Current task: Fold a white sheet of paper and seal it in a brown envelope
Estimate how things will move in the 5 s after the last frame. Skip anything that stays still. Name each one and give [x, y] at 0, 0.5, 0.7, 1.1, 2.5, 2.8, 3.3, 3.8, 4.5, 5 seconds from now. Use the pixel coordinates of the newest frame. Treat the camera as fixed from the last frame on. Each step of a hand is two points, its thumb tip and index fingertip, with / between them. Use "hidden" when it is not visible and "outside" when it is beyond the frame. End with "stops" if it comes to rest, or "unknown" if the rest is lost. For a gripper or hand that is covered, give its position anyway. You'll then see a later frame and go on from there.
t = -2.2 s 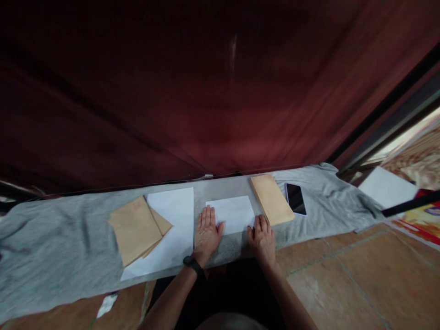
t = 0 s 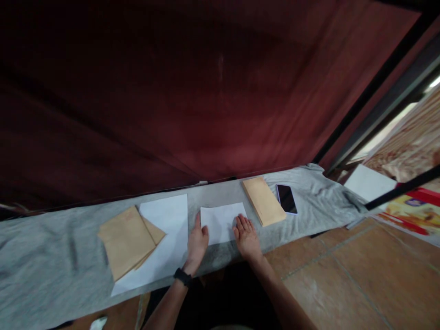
folded white sheet of paper: [224, 224] [225, 223] [224, 223] [224, 223] [224, 223] [223, 223] [223, 222] [224, 223] [223, 200] [224, 221]
left hand: [205, 227]/[199, 213] [224, 226]/[223, 214] [222, 227]/[218, 214] [217, 225]/[214, 211] [214, 231]/[207, 218] [225, 245]/[225, 230] [218, 252]/[215, 235] [204, 248]/[217, 235] [202, 224]/[186, 210] [214, 231]/[210, 223]
right hand: [236, 229]/[236, 218] [228, 223]/[225, 212] [229, 222]/[229, 210] [233, 220]/[236, 208] [237, 227]/[242, 213] [237, 227]/[241, 213] [243, 236]/[243, 222] [241, 240]/[241, 226] [234, 216]/[228, 209] [243, 219]/[241, 215]

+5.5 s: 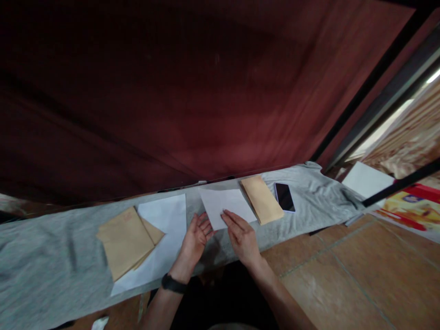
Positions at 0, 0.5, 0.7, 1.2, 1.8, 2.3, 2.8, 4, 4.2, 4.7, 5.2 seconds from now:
folded white sheet of paper: [226, 207] [221, 224] [221, 224] [219, 222] stops
left hand: [197, 215]/[209, 213] [207, 232]/[202, 217] [205, 232]/[197, 215] [199, 228]/[195, 211] [224, 246]/[213, 229] [218, 227]/[218, 213] [213, 225]/[209, 211] [213, 224]/[209, 211] [213, 223]/[209, 211] [212, 225]/[208, 212] [223, 222]/[218, 210]
right hand: [231, 229]/[220, 216] [217, 248]/[216, 233] [231, 235]/[231, 222] [227, 227]/[225, 215] [228, 240]/[229, 225] [221, 223]/[220, 212] [224, 219]/[227, 208] [229, 216]/[234, 205] [230, 215]/[236, 205] [216, 223]/[217, 212] [229, 218]/[231, 207]

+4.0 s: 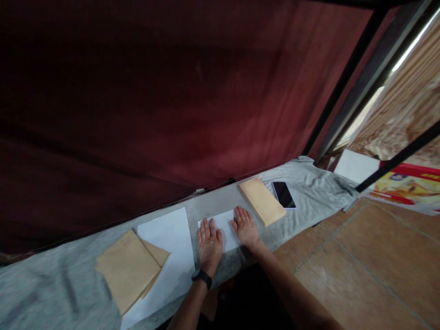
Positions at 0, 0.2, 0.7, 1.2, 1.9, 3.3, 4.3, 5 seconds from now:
left hand: [217, 234]/[212, 221] [218, 233]/[212, 221] [217, 234]/[211, 222] [228, 230]/[221, 218] [219, 235]/[213, 221] [227, 232]/[222, 220] [234, 260]/[231, 240] [234, 259]/[231, 238]
right hand: [232, 222]/[236, 210] [233, 222]/[238, 210] [220, 233]/[221, 221] [233, 225]/[234, 213] [226, 229]/[227, 215] [235, 231]/[237, 216] [227, 239]/[221, 228] [236, 221]/[238, 208]

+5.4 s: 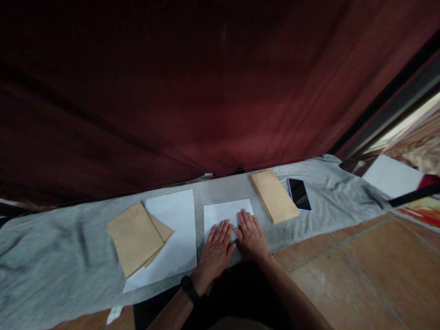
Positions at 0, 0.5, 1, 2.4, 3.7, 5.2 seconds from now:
folded white sheet of paper: [230, 221] [230, 221] [230, 221] [230, 221] [230, 221] [237, 226]
left hand: [234, 245]/[234, 227] [229, 221]/[227, 207] [221, 224]/[214, 209] [231, 235]/[227, 218] [231, 239]/[227, 223] [214, 240]/[231, 232]
right hand: [237, 230]/[239, 215] [237, 231]/[239, 214] [237, 230]/[239, 214] [236, 241]/[234, 225] [252, 225]/[255, 232] [257, 243]/[250, 239]

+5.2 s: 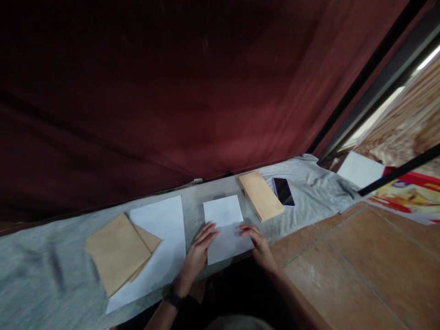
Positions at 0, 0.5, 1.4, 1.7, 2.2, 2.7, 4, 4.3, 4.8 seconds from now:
folded white sheet of paper: [226, 227] [227, 230] [223, 217] stops
left hand: [204, 244]/[221, 235] [207, 256]/[218, 247] [211, 223]/[211, 226] [210, 221]/[209, 223] [210, 219]/[208, 218] [210, 218]/[207, 217] [212, 220]/[211, 216] [232, 227]/[229, 214] [221, 229]/[214, 215]
right hand: [246, 242]/[239, 240] [251, 250]/[237, 239] [240, 223]/[240, 226] [240, 221]/[239, 220] [241, 218]/[240, 217] [230, 222]/[231, 211] [230, 228]/[232, 214] [233, 229]/[232, 215] [236, 224]/[238, 211]

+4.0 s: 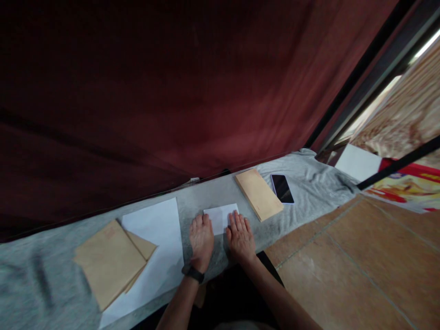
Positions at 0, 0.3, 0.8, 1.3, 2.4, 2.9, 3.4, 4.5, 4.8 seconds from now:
left hand: [210, 222]/[209, 218] [230, 228]/[227, 214] [219, 230]/[211, 216] [217, 231]/[211, 216] [218, 225]/[212, 211] [215, 228]/[213, 212] [217, 227]/[208, 214] [214, 232]/[205, 218] [212, 234]/[209, 220]
right hand: [229, 229]/[230, 215] [232, 230]/[230, 215] [235, 225]/[236, 211] [225, 224]/[226, 211] [233, 219]/[233, 207] [216, 230]/[215, 215] [230, 223]/[231, 209] [235, 223]/[237, 209] [217, 236]/[218, 221]

